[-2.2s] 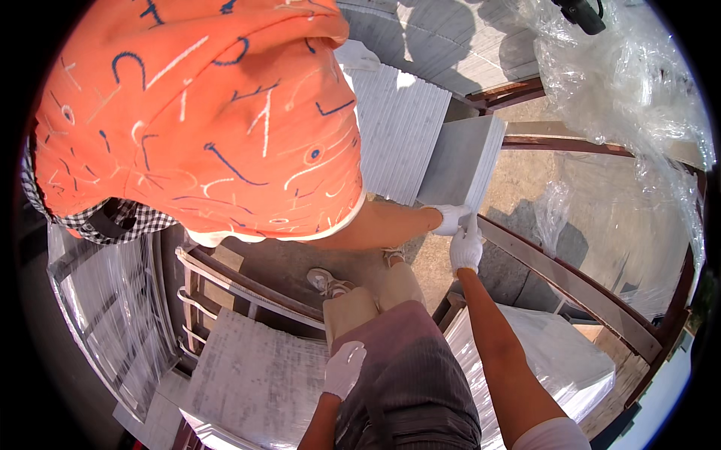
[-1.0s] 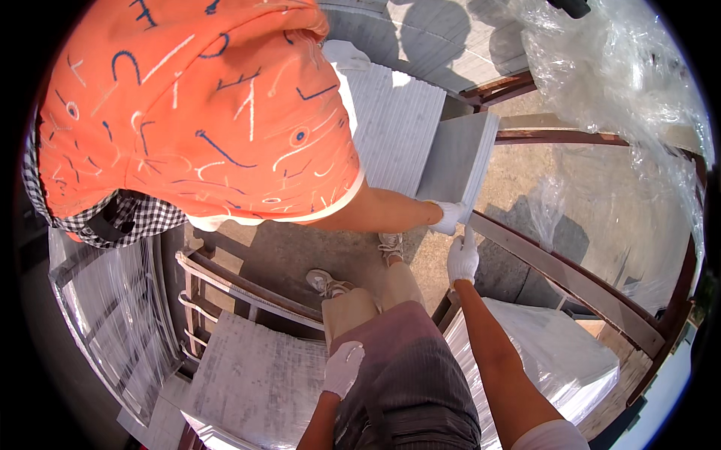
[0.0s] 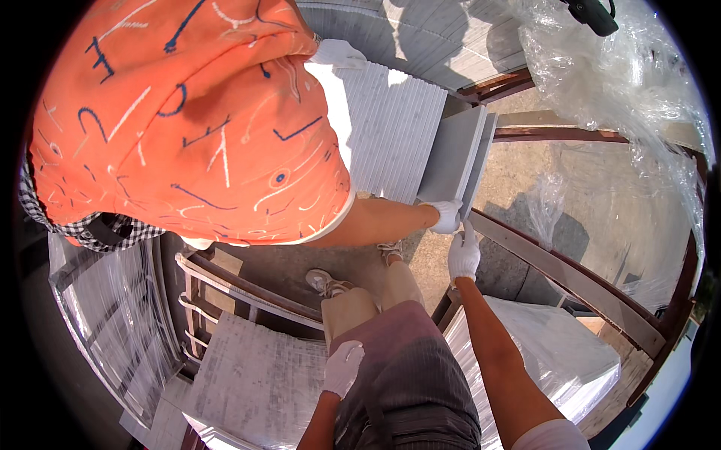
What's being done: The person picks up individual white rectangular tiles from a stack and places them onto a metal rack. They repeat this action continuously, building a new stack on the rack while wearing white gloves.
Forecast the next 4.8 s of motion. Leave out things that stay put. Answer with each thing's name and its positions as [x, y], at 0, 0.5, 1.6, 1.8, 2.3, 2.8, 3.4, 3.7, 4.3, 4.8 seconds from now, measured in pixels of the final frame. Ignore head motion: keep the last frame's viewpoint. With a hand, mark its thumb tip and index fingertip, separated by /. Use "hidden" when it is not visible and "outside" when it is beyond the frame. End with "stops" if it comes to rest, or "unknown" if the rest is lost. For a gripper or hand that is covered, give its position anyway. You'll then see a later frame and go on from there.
left hand: [357, 350]/[358, 346] [357, 350]/[358, 346] [360, 349]/[360, 343] [361, 346]/[362, 341] [365, 343]/[365, 339] [360, 339]/[361, 336] [447, 200]/[445, 176] [424, 161]/[418, 130] [443, 184]/[433, 159] [431, 99]/[423, 81]
right hand: [461, 234]/[466, 220] [460, 234]/[466, 221] [460, 237]/[468, 222] [459, 239]/[466, 227] [455, 232]/[464, 220] [448, 233]/[455, 220] [423, 232]/[410, 232] [408, 212]/[393, 210] [434, 222]/[414, 206] [419, 227]/[404, 221]

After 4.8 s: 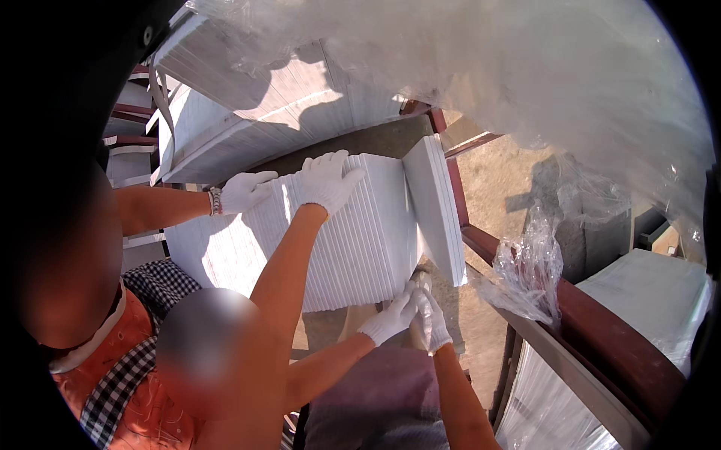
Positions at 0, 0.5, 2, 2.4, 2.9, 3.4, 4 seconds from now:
first bunch of white tiles: [383, 231] [380, 226] [409, 217] stops
second bunch of white tiles: hidden hidden [356, 238] [353, 231] [358, 228] [398, 220] [395, 220]
left hand: [357, 169]/[340, 152] [353, 172]/[343, 155] [372, 163]/[362, 136] [328, 188]/[323, 167] [334, 185]/[327, 159] [382, 162]/[373, 158] [327, 182]/[309, 174]
right hand: [426, 294]/[415, 287] [402, 293]/[397, 291] [404, 286]/[392, 284] [374, 291]/[358, 292] [387, 283]/[365, 288] [424, 290]/[402, 287] [361, 285]/[349, 291]

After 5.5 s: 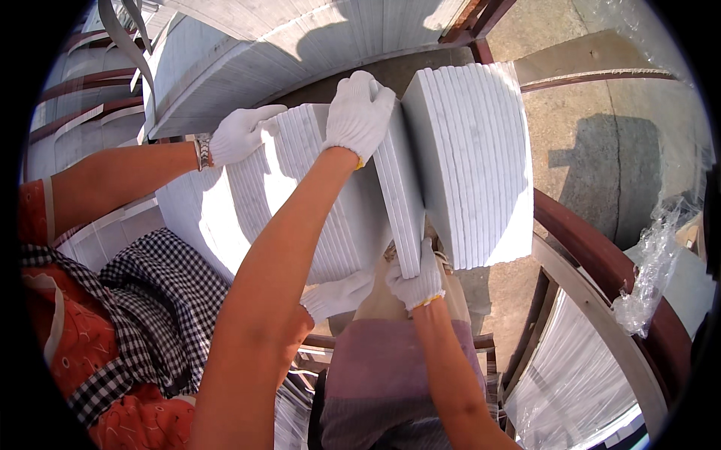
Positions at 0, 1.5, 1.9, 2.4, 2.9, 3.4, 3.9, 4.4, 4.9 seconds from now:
white square marble tile: hidden [371, 187] [362, 183] [375, 171] [378, 167] [373, 151] [377, 185] [386, 254] [349, 425]
third bunch of white tiles: [397, 182] [424, 169] [424, 169] [424, 169] [424, 169] [424, 169] [424, 169] [424, 169] hidden
fourth bunch of white tiles: [344, 208] [354, 193] [347, 194] [360, 188] [368, 190] [338, 203] [340, 199] [342, 184] [342, 184]
left hand: [390, 90]/[373, 82] [354, 102]/[334, 104] [353, 123]/[312, 87] [369, 125]/[318, 87] [374, 125]/[328, 88] [344, 120]/[326, 92] [353, 128]/[347, 114] [368, 265]/[367, 248] outside
right hand: [426, 237]/[412, 243] [390, 240]/[357, 238] [385, 233]/[358, 235] [404, 231]/[426, 228] [413, 231]/[431, 220] [385, 240]/[390, 236] [408, 295]/[419, 286] [387, 276]/[401, 260] [456, 383]/[458, 355]

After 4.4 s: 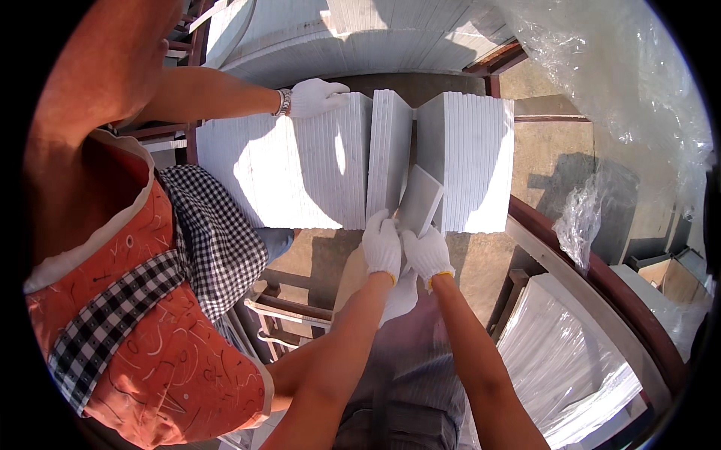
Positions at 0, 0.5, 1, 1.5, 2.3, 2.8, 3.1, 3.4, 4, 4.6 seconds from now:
white square marble tile: [419, 202] [390, 316] [404, 377] [331, 429] outside outside outside outside hidden hidden
left hand: [391, 219]/[390, 208] [414, 410]/[421, 404] [378, 359]/[388, 341] [360, 416]/[361, 407] outside outside outside [297, 443]/[300, 441] [385, 349]/[374, 329] [421, 160]/[406, 156]
right hand: [406, 228]/[413, 222] [449, 317]/[449, 298] [485, 363]/[479, 338] [417, 407]/[413, 384] outside outside outside [369, 429]/[377, 424] [440, 330]/[433, 332] [425, 235]/[406, 245]

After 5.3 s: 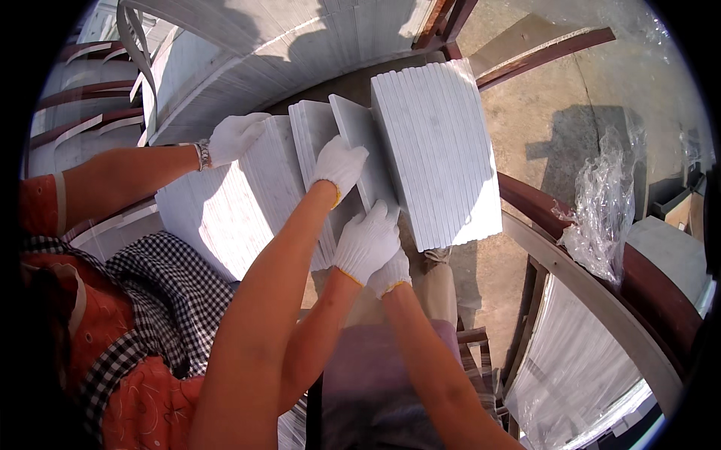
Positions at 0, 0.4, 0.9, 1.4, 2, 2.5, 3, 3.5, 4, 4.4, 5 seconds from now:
fourth bunch of white tiles: [318, 180] [318, 180] [328, 179] [332, 176] [364, 178] [368, 178] [386, 167] stops
thin white marble tile: [363, 163] [376, 155] [397, 165] [397, 165] [397, 165] [397, 165] hidden hidden hidden hidden hidden
fifth bunch of white tiles: hidden hidden hidden hidden hidden hidden [317, 199] [312, 189] [319, 191] [325, 190] [349, 185]
left hand: [364, 149]/[355, 151] [377, 133]/[380, 147] [333, 105]/[315, 79] [328, 109]/[298, 93] [361, 105]/[350, 100] [361, 103]/[345, 101] [358, 96]/[343, 88] [295, 119]/[282, 120] [303, 113]/[292, 110] [310, 123]/[281, 110] [347, 120]/[319, 107]
right hand: [376, 234]/[378, 228] [378, 244]/[388, 231] [370, 250]/[354, 251] [365, 229]/[345, 232] [385, 227]/[364, 230] [394, 228]/[380, 233] [384, 241]/[365, 246] [340, 238]/[330, 248] [350, 233]/[340, 240] [358, 223]/[336, 233] [382, 221]/[359, 224]

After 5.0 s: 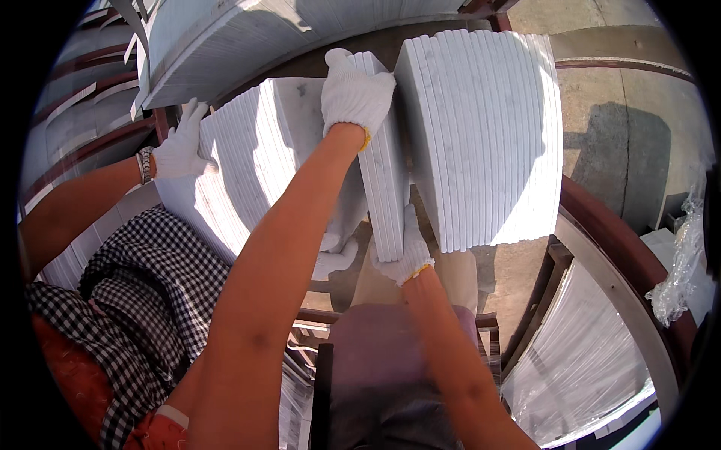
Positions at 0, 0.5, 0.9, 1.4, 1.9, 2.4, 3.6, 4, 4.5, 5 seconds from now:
fifth bunch of white tiles: [383, 160] [393, 163] [415, 154] [415, 154] [415, 154] [415, 154] [415, 154] [415, 154] hidden hidden
sixth bunch of white tiles: hidden hidden [295, 164] [308, 171] [337, 169] [335, 169] [368, 167] [381, 163] stops
left hand: [390, 80]/[351, 60] [391, 76]/[351, 63] [402, 75]/[362, 60] [296, 90]/[269, 97] [328, 83]/[299, 77] [332, 95]/[282, 71] [370, 85]/[314, 68] [363, 98]/[327, 77] [273, 122]/[247, 95] [272, 118]/[245, 86]
right hand: [415, 203]/[389, 206] [422, 218]/[401, 214] [409, 249]/[388, 246] [348, 215]/[334, 230] [376, 207]/[347, 217] [371, 205]/[342, 206] [405, 228]/[384, 223] [395, 246]/[377, 240] [317, 272]/[332, 248] [313, 258]/[320, 243]

